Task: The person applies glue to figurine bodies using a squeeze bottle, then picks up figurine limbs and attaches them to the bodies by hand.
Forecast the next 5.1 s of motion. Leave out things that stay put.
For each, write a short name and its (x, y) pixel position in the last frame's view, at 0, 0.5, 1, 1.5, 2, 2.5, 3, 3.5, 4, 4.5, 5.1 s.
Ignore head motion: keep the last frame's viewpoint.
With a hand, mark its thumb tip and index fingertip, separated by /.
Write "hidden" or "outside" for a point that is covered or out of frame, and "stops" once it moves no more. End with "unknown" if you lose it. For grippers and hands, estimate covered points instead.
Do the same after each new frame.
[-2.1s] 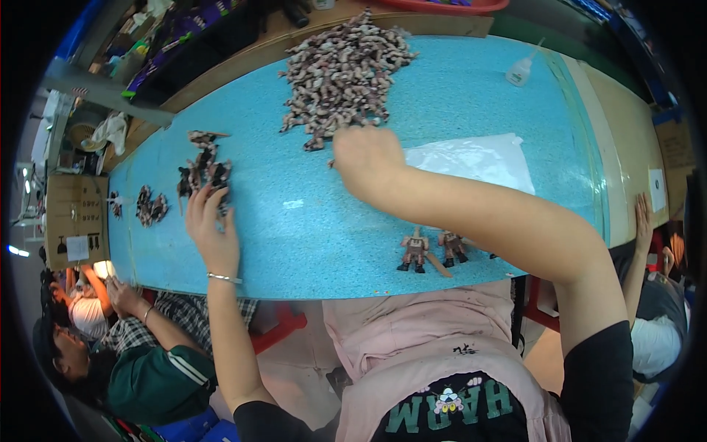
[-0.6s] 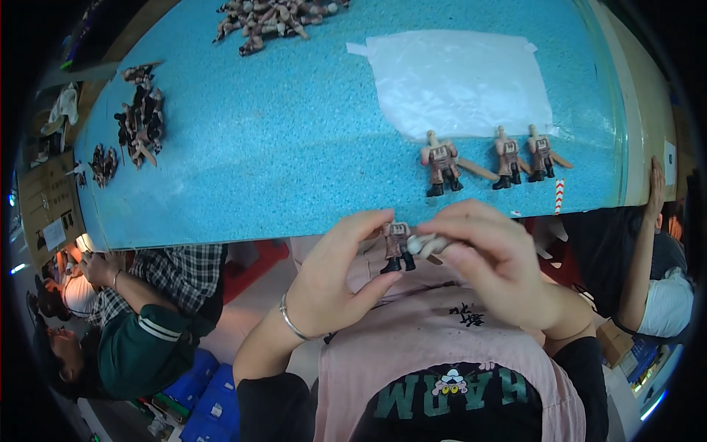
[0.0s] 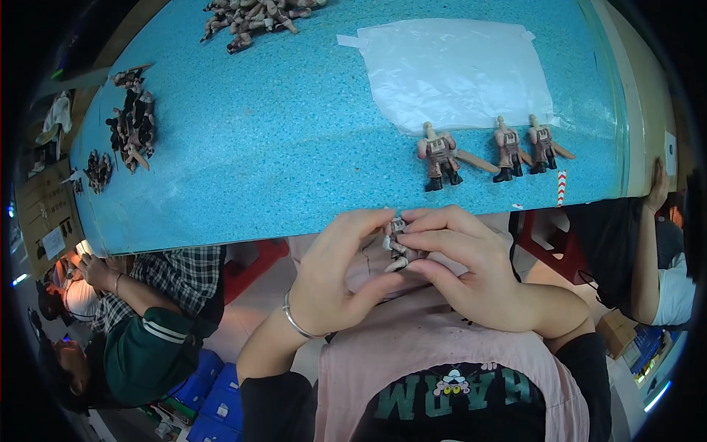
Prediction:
headless figurine body with sword: (399, 236) (399, 241) (402, 261) (416, 262) (406, 256) (398, 265) (329, 198) (138, 111) (139, 103) hidden hidden
small figurine arm: (395, 255) (393, 254) (390, 289) hidden hidden hidden hidden hidden hidden hidden hidden
headless figurine body with sword: (439, 156) (439, 156) (439, 156) (439, 156) (439, 156) (439, 156) (439, 156) (439, 156) (451, 144) (409, 173) (399, 174)
small figurine arm: hidden hidden hidden hidden hidden hidden hidden hidden outside (510, 27) (493, 65)
left hand: (396, 271)/(393, 215) (385, 248)/(386, 228) (372, 274)/(367, 251) (423, 288)/(425, 264) (413, 308)/(420, 234) (418, 313)/(417, 252) (344, 247)/(323, 198) (138, 117)/(121, 103) (479, 195)/(492, 148) (406, 205)/(411, 150) (387, 208)/(386, 158)
right hand: (416, 266)/(405, 239) (416, 265)/(406, 236) (432, 275)/(428, 286) (428, 279)/(440, 274) (431, 281)/(431, 241) (425, 276)/(409, 242) (467, 214)/(455, 164) outside outside (501, 30)/(490, 18) (492, 69)/(486, 57)

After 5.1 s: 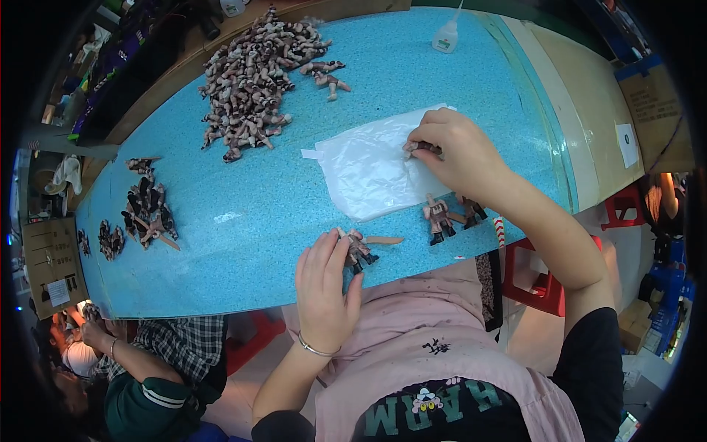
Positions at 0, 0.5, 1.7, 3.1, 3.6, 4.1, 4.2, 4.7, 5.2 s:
headless figurine body with sword: (357, 250) (369, 281) (374, 290) (358, 285) (365, 295) (377, 298) (376, 294) (366, 293) (366, 298)
small figurine arm: (421, 147) (393, 267) (382, 280) (339, 286) (356, 309) hidden hidden hidden hidden
left hand: (354, 277)/(345, 239) (367, 306)/(352, 261) (372, 314)/(352, 262) (343, 298)/(328, 280) (349, 296)/(346, 280) (376, 304)/(377, 290) (373, 302)/(367, 283) (370, 328)/(371, 284) (381, 325)/(373, 283)
right hand: (420, 151)/(414, 142) (407, 255)/(389, 249) (396, 289)/(381, 271) (390, 287)/(386, 255) (391, 303)/(393, 309) (388, 307)/(399, 304) (383, 309)/(394, 297) (383, 307)/(367, 264) (379, 305)/(360, 276)

